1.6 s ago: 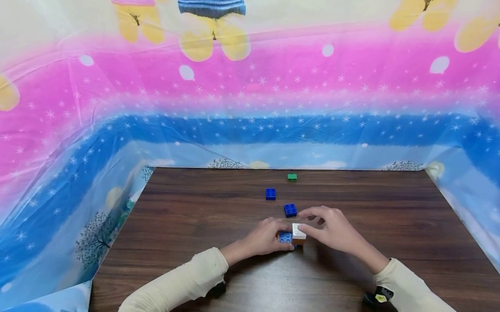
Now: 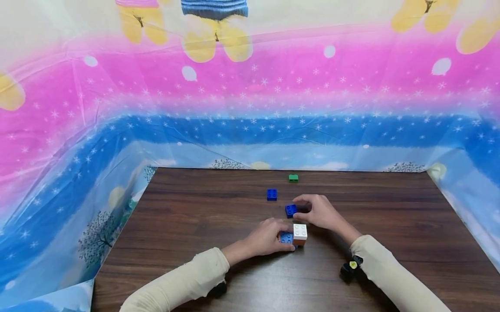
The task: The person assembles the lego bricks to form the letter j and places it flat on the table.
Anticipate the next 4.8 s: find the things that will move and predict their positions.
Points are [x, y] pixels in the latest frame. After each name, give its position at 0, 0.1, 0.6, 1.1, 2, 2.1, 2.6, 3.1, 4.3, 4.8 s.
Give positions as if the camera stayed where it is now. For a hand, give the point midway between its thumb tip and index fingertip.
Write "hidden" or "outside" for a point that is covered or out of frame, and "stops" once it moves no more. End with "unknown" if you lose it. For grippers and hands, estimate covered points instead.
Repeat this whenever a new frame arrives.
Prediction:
dark blue square lego brick: [291, 211] [291, 211] [292, 210] [291, 211] [299, 204] [301, 203] [302, 207] [301, 218] [301, 227] [301, 228]
right hand: [286, 206] [286, 206] [284, 207] [285, 207] [292, 202] [293, 202] [294, 206] [293, 214] [293, 223] [293, 223]

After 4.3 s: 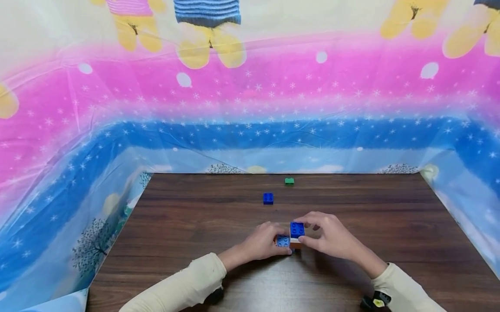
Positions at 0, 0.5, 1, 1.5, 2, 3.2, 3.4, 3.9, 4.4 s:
right hand: [289, 226] [289, 226] [288, 228] [288, 228] [288, 228] [291, 205] [287, 201] [279, 197] [272, 193]

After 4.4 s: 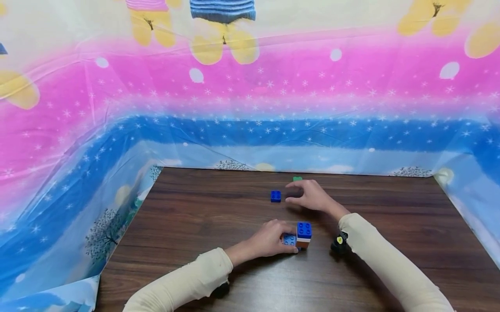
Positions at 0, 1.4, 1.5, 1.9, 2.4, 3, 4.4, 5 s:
dark blue square lego brick: [276, 197] [277, 197] [277, 196] [283, 195] [288, 191] [296, 190] [305, 215] [306, 222]
right hand: [279, 191] [272, 194] [273, 194] [276, 191] [282, 188] [288, 188] [296, 211] [297, 218]

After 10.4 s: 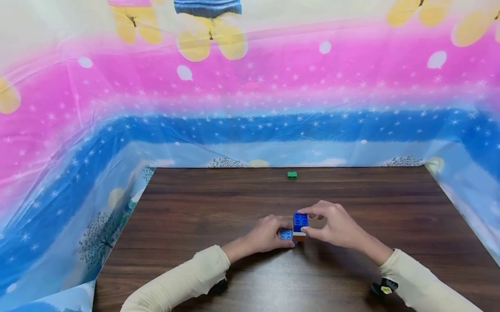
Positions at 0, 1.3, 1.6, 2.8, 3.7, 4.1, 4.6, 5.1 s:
light blue, orange and white lego assembly: [292, 235] [287, 236] [287, 236] [288, 226] stops
dark blue square lego brick: [298, 229] [298, 229] [298, 229] [296, 203] stops
dark blue square lego brick: [301, 220] [300, 219] [300, 219] [296, 195] stops
left hand: [289, 233] [273, 228] [272, 228] [272, 218] [271, 215] stops
right hand: [293, 218] [292, 219] [292, 218] [291, 195] stops

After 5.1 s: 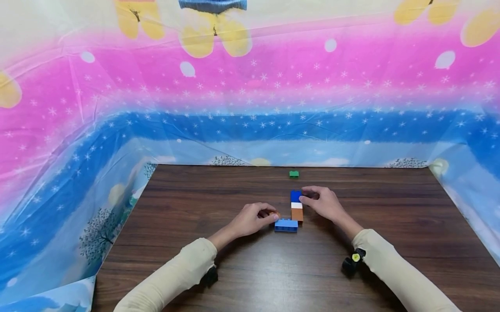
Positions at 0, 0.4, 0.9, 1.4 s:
right hand: [293, 192] [297, 179] [292, 170] [288, 173]

